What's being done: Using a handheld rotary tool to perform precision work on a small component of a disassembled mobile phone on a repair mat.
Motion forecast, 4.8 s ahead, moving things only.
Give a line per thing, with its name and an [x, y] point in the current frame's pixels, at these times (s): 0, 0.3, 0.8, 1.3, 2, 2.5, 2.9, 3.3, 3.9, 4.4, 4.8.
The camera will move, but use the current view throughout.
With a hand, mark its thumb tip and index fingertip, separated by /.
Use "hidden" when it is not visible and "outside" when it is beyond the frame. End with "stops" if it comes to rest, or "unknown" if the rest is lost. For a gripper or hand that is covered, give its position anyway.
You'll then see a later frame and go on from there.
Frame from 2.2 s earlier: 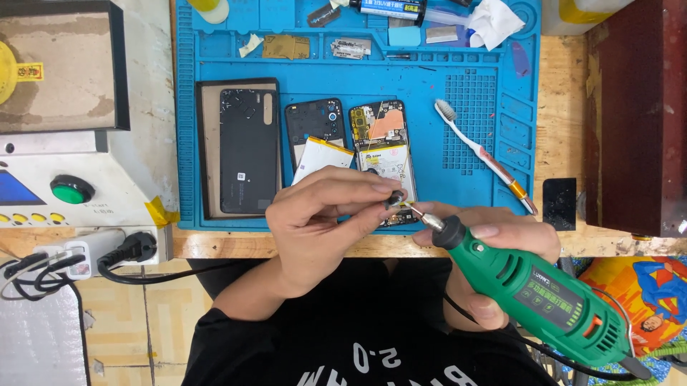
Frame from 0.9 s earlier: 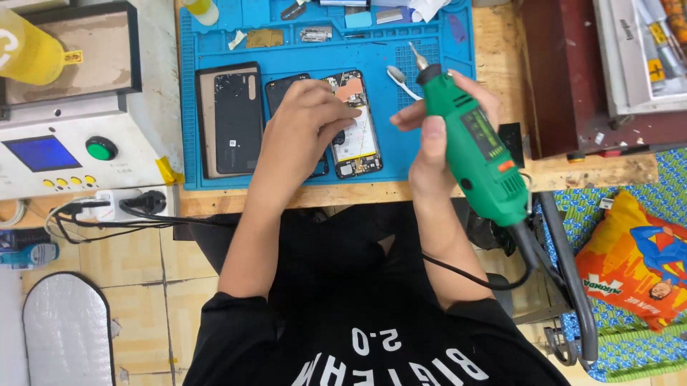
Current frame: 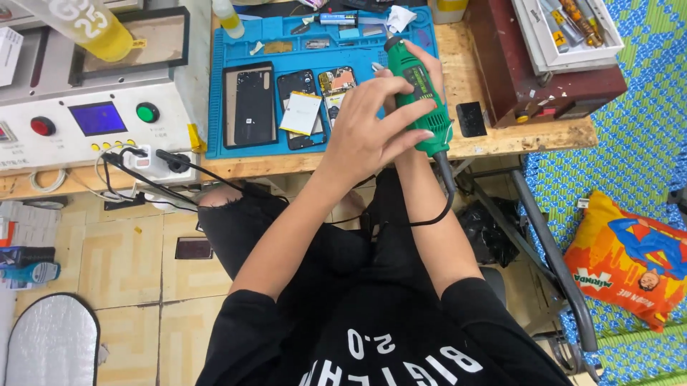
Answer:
green rotary tool: [420, 96] [418, 98] [457, 124] [450, 105] [418, 80] [439, 79] [434, 75] [431, 75] [423, 66] [423, 74] [439, 71]
small dark phone component: hidden hidden [344, 106] [344, 106] [344, 106] [344, 106] [347, 106] [343, 80] [339, 87] stops
left hand: [429, 130]/[431, 103] [421, 140]/[429, 101] [318, 272]/[306, 290] [352, 251]/[350, 220] [372, 161]/[363, 151] [350, 89]/[332, 82] [349, 84]/[336, 71] [341, 54]/[336, 43] [341, 111]/[328, 111] [323, 69]/[322, 44] [410, 62]/[408, 18]
right hand: [387, 71]/[407, 45] [401, 76]/[406, 48] [429, 101]/[436, 76] [421, 82]/[424, 68] [395, 73]/[410, 70] [410, 68]/[421, 60] [407, 73]/[419, 67] [407, 76]/[421, 70] [402, 66]/[417, 65] [399, 69]/[416, 64] [403, 56]/[416, 49]

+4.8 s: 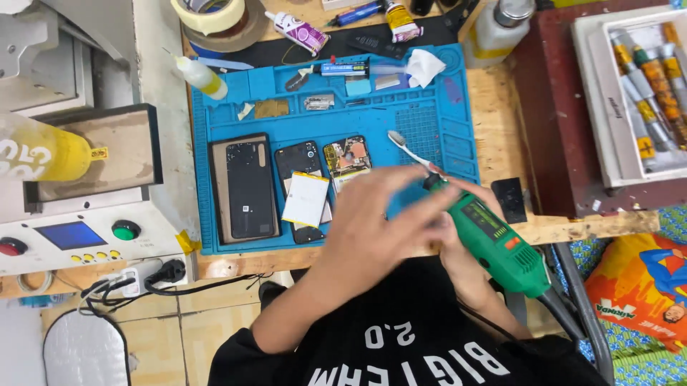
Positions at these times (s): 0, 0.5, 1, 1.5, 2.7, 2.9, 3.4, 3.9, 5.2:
green rotary tool: [488, 238] [507, 247] [482, 242] [474, 230] [492, 207] [519, 207] [485, 220] [481, 228] [479, 227]
small dark phone component: [348, 158] [348, 158] [348, 158] [348, 158] [343, 154] [366, 148] [373, 165] [385, 182] [384, 185]
left hand: [451, 231]/[451, 192] [519, 277]/[566, 270] [484, 268]/[518, 256] [459, 260]/[502, 239] [351, 158]/[350, 157] [368, 153]/[368, 120] [363, 162]/[361, 138] [371, 171]/[367, 149] [370, 169]/[365, 153]
right hand: [440, 215]/[453, 182] [489, 207]/[454, 162] [435, 191]/[435, 172] [415, 187]/[434, 164] [437, 188]/[451, 151] [475, 202]/[478, 154] [442, 237]/[450, 178] [445, 253]/[453, 188] [445, 253]/[447, 189]

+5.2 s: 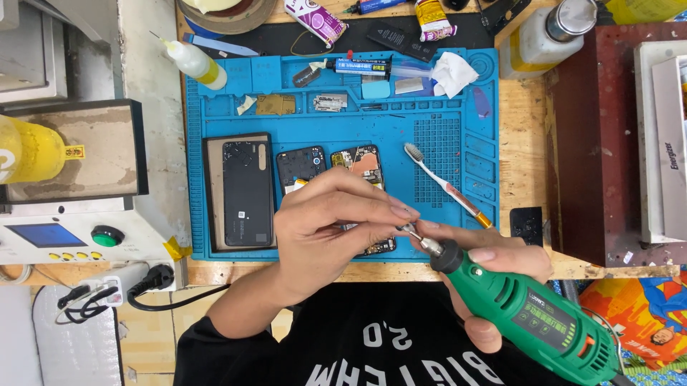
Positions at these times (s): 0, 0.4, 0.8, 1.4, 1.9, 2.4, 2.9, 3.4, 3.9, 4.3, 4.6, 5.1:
green rotary tool: [526, 313] [530, 310] [533, 307] [540, 309] [541, 312] [537, 317] [534, 315] [545, 317] [543, 321] [680, 380] outside [540, 348]
small dark phone component: [406, 226] [405, 223] [407, 220] [416, 223] [414, 224] [416, 227] [418, 224] [421, 226] [416, 227] [416, 234] [416, 239] [416, 248]
left hand: [401, 231]/[400, 216] [401, 230]/[399, 211] [404, 230]/[401, 212] [407, 231]/[408, 219] [406, 227]/[409, 219] [409, 227]/[411, 219] [410, 230]/[411, 218] [416, 231]/[415, 216] [412, 234]/[411, 217] [445, 244]/[433, 252] [637, 285]/[630, 281] [414, 261]/[410, 240]
right hand: [478, 334]/[488, 256] [471, 327]/[494, 250] [479, 319]/[495, 249] [493, 320]/[505, 252] [493, 337]/[506, 256] [485, 340]/[503, 257] [489, 262]/[418, 231] [502, 331]/[512, 258] [498, 347]/[506, 261] outside outside [476, 364]/[506, 278]

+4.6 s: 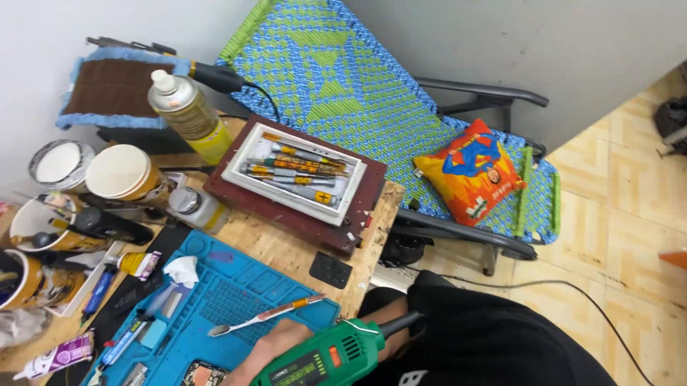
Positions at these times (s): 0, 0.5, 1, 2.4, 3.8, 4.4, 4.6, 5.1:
green rotary tool: [306, 366] outside outside outside outside outside outside outside
left hand: [392, 236]/[389, 238] outside outside outside outside outside outside outside
right hand: [449, 302]/[434, 223] outside outside/[260, 382] outside outside outside outside outside

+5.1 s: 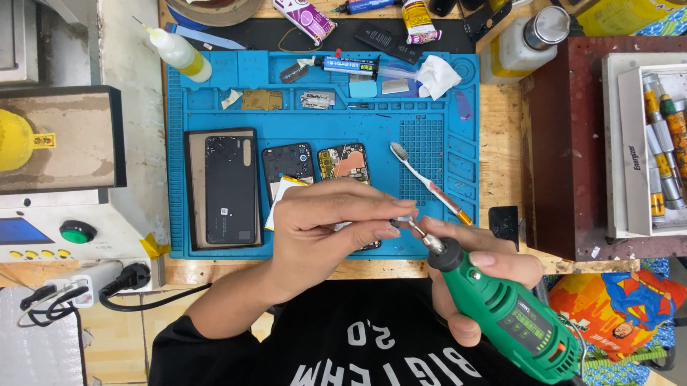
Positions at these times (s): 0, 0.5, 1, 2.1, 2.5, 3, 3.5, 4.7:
green rotary tool: [509, 314] [515, 313] [502, 316] [491, 315] [501, 312] [506, 312] [510, 313] [495, 308]
small dark phone component: [401, 220] [396, 204] [393, 216] [395, 223] [397, 223] [399, 225] [400, 224] [395, 220]
left hand: [396, 233]/[401, 207] [385, 211]/[404, 188] [392, 227]/[403, 202] [391, 235]/[399, 209] [395, 237]/[399, 209] [396, 236]/[402, 211] [396, 239]/[402, 209] [383, 224]/[405, 208]
right hand: [445, 323]/[487, 260] [464, 326]/[494, 263] [427, 320]/[475, 264] [443, 333]/[466, 262] [451, 330]/[472, 259] [454, 328]/[478, 257] [458, 330]/[480, 258] [431, 316]/[469, 254]

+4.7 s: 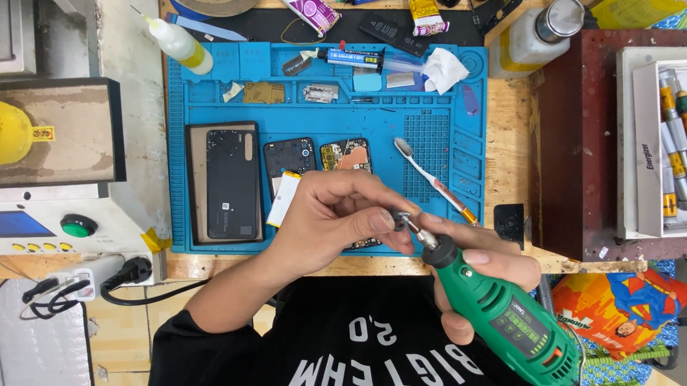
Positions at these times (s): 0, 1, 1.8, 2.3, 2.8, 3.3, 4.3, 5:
left hand: [388, 224]/[410, 207] [394, 231]/[398, 201] [404, 233]/[411, 202] [400, 229]/[412, 200] [399, 228]/[414, 198] [396, 222]/[418, 199] stops
right hand: [435, 318]/[476, 256] [447, 324]/[490, 266] [441, 321]/[476, 257] [434, 311]/[479, 246] stops

